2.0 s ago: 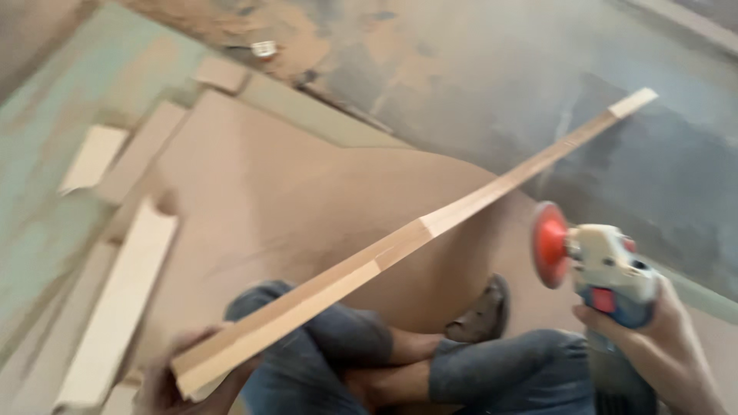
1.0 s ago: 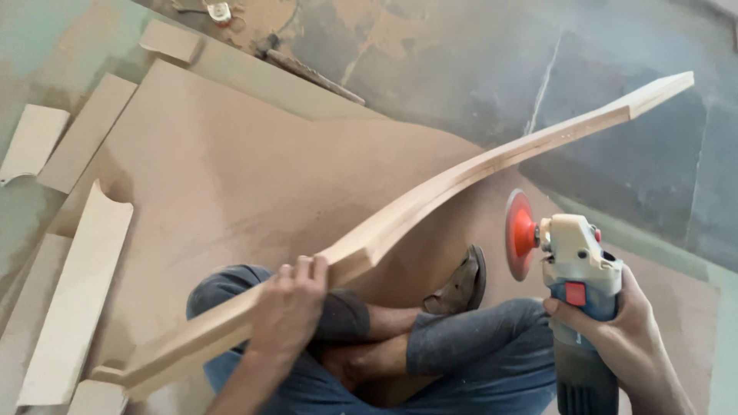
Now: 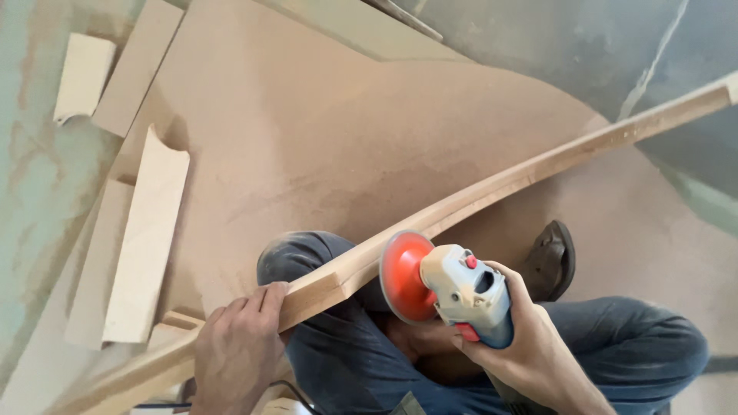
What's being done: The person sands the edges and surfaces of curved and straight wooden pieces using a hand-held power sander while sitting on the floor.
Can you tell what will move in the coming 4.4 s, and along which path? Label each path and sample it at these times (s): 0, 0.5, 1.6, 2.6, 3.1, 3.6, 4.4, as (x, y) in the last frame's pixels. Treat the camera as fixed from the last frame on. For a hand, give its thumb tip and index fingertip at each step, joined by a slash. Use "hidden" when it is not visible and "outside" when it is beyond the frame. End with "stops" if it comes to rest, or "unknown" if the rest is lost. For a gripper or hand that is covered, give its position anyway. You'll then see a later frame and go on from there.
long curved wooden piece: (415, 227) (406, 234) (434, 243) (435, 236) (432, 241) (428, 237) (428, 235)
power sander with orange disc: (470, 302) (439, 298) (565, 239) (443, 302) (535, 259) (444, 298) (489, 291)
left hand: (276, 319)/(278, 290) (278, 327)/(276, 292) (289, 350)/(282, 307) (291, 330)/(289, 301) (296, 339)/(289, 296) (282, 326)/(288, 297) (285, 328)/(288, 296)
right hand: (457, 337)/(479, 260) (433, 339)/(449, 255) (551, 268)/(593, 217) (436, 344)/(459, 262) (521, 294)/(557, 238) (437, 341)/(455, 258) (475, 327)/(502, 255)

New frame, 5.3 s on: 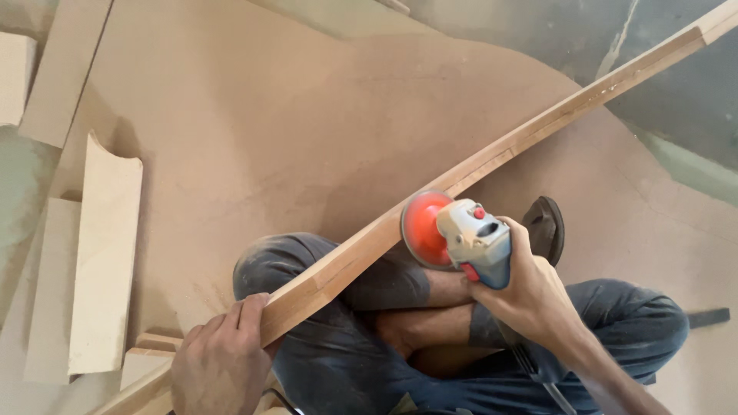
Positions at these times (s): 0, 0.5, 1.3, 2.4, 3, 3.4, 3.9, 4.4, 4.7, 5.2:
power sander with orange disc: (475, 246) (421, 286) (475, 265) (544, 187) (461, 276) (417, 299) (493, 229) (603, 185) (508, 251) (434, 284)
left hand: (252, 328)/(259, 297) (270, 330)/(261, 296) (272, 331)/(259, 296) (269, 332)/(259, 296) (272, 330)/(260, 294) (272, 330)/(263, 300) (286, 339)/(262, 303) (282, 332)/(268, 294) (276, 326)/(268, 292) (261, 330)/(267, 300)
right hand: (465, 282)/(498, 219) (415, 333)/(432, 243) (468, 299)/(490, 231) (534, 220)/(578, 172) (453, 316)/(467, 241) (412, 343)/(427, 251) (489, 262)/(520, 200) (580, 213)/(638, 163) (499, 292)/(514, 224) (426, 332)/(444, 237)

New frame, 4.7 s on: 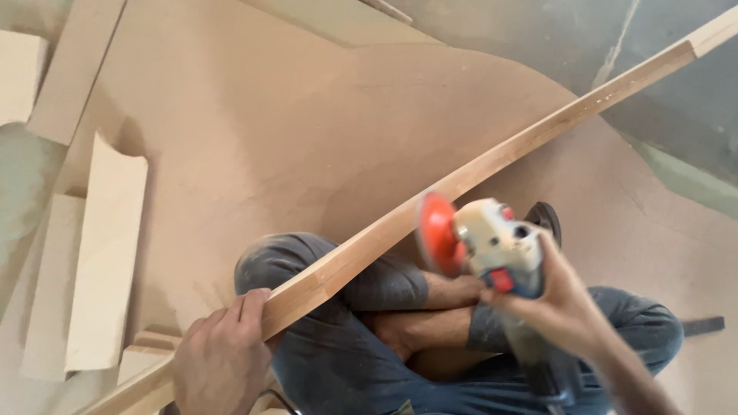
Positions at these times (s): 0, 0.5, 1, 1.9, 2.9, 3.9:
long curved wooden piece: (398, 222) (401, 221) (396, 226) (403, 224) (395, 218) (394, 187)
power sander with orange disc: (500, 254) (428, 284) (425, 281) (705, 163) (416, 283) (676, 176)
left hand: (269, 326)/(261, 293) (253, 331)/(260, 300) (276, 335)/(257, 301) (273, 330)/(254, 304) (271, 331)/(261, 293) (256, 331)/(257, 286)
right hand: (491, 294)/(506, 228) (420, 332)/(438, 238) (428, 320)/(446, 233) (658, 188)/outside (411, 331)/(427, 232) (636, 207)/(668, 173)

